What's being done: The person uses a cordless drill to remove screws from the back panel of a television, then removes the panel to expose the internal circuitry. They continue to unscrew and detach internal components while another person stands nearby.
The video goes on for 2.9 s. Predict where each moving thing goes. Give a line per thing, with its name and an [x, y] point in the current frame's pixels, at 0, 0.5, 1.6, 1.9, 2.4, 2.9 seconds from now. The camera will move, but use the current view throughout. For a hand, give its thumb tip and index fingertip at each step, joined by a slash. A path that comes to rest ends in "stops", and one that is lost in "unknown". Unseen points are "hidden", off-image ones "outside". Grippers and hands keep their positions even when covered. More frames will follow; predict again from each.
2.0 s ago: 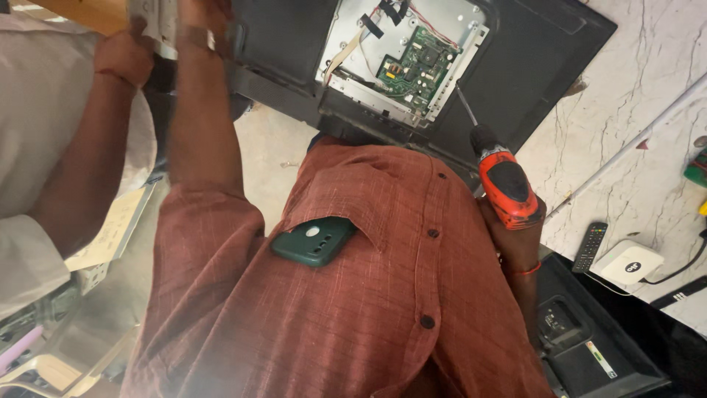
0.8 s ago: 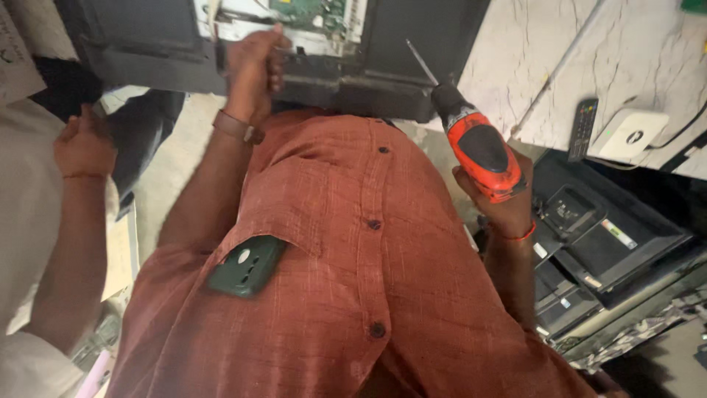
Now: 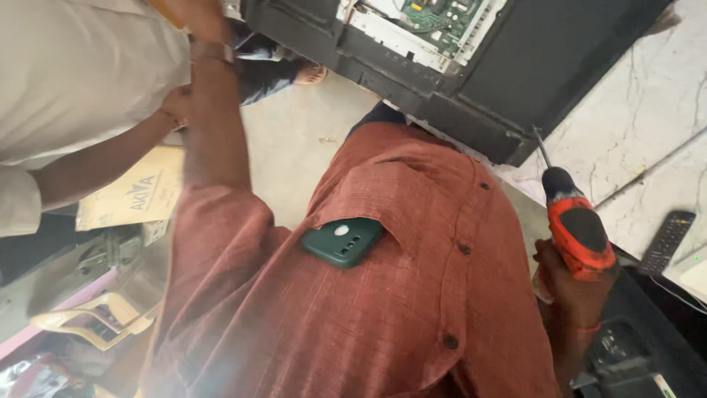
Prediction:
orange and black cordless drill: [578, 229] [542, 237] [565, 239] [582, 232] [552, 183] [445, 120]
left hand: outside [291, 7]/outside [443, 137]/[458, 112] [456, 142]/[463, 116] [442, 137]/[466, 95] [324, 70]/[322, 31]
right hand: [543, 246]/[560, 235] [513, 251]/[529, 248] [533, 253]/[551, 250] [547, 243]/[560, 246] [521, 209]/[534, 202] [428, 148]/[438, 135]

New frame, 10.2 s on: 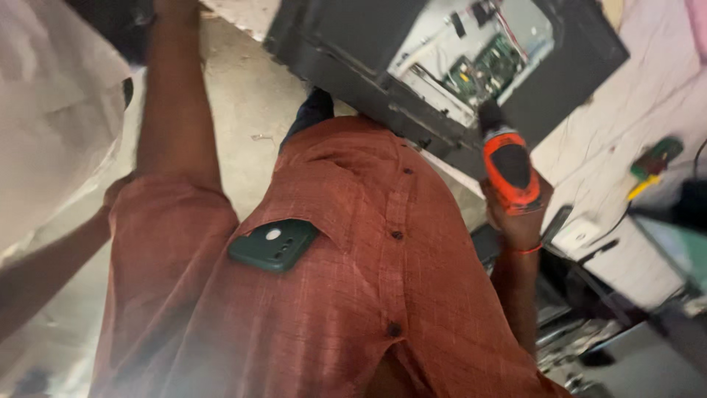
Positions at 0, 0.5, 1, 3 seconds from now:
orange and black cordless drill: [509, 166] [547, 202] [525, 196] [584, 207]
long black plastic TV back cover: [376, 102] [376, 102] [376, 102] [416, 93]
right hand: [485, 181]/[497, 175] [532, 204]/[546, 209] [504, 201]/[529, 197] [474, 176]/[503, 152]

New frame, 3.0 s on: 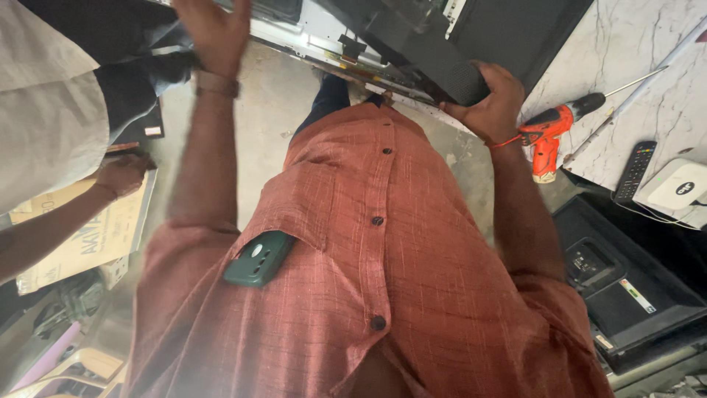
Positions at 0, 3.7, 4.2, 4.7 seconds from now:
long black plastic TV back cover: [376, 31] [339, 46] stops

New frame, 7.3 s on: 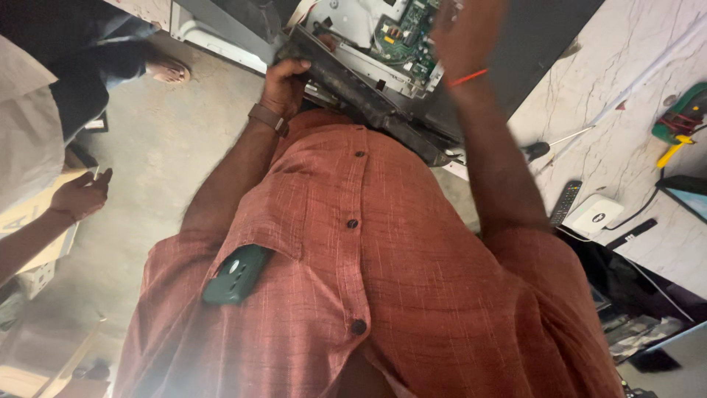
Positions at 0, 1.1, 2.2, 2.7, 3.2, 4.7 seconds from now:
orange and black cordless drill: [534, 151] [534, 151] [534, 151] [534, 151] [534, 151] [495, 160]
long black plastic TV back cover: [329, 75] [331, 77] [292, 60] [260, 46] outside hidden

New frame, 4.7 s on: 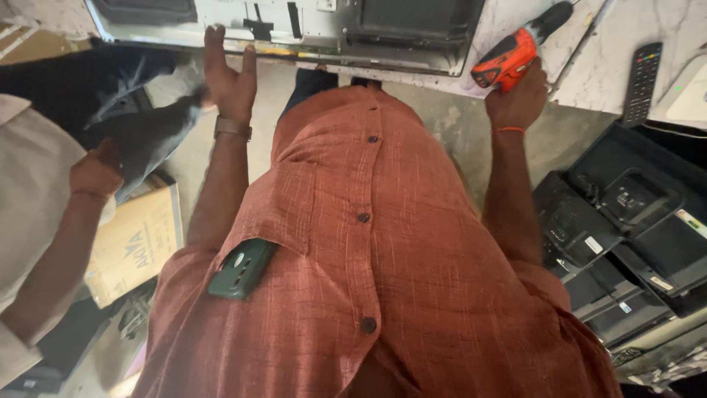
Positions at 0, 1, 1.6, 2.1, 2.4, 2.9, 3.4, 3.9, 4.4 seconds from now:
orange and black cordless drill: [510, 59] [558, 145] [492, 169] [493, 163] [497, 161] [489, 159] [485, 149] [486, 145] [490, 129]
left hand: [250, 49]/[220, 26] [304, 64]/[295, 48] [446, 91]/[454, 58] unknown
right hand: [503, 88]/[539, 55] [516, 168]/[533, 143] [471, 192]/[480, 193] [471, 187]/[482, 183] [474, 187]/[482, 180] [473, 184]/[485, 172] [468, 172]/[488, 157] [473, 170]/[487, 161] [476, 162]/[489, 152]

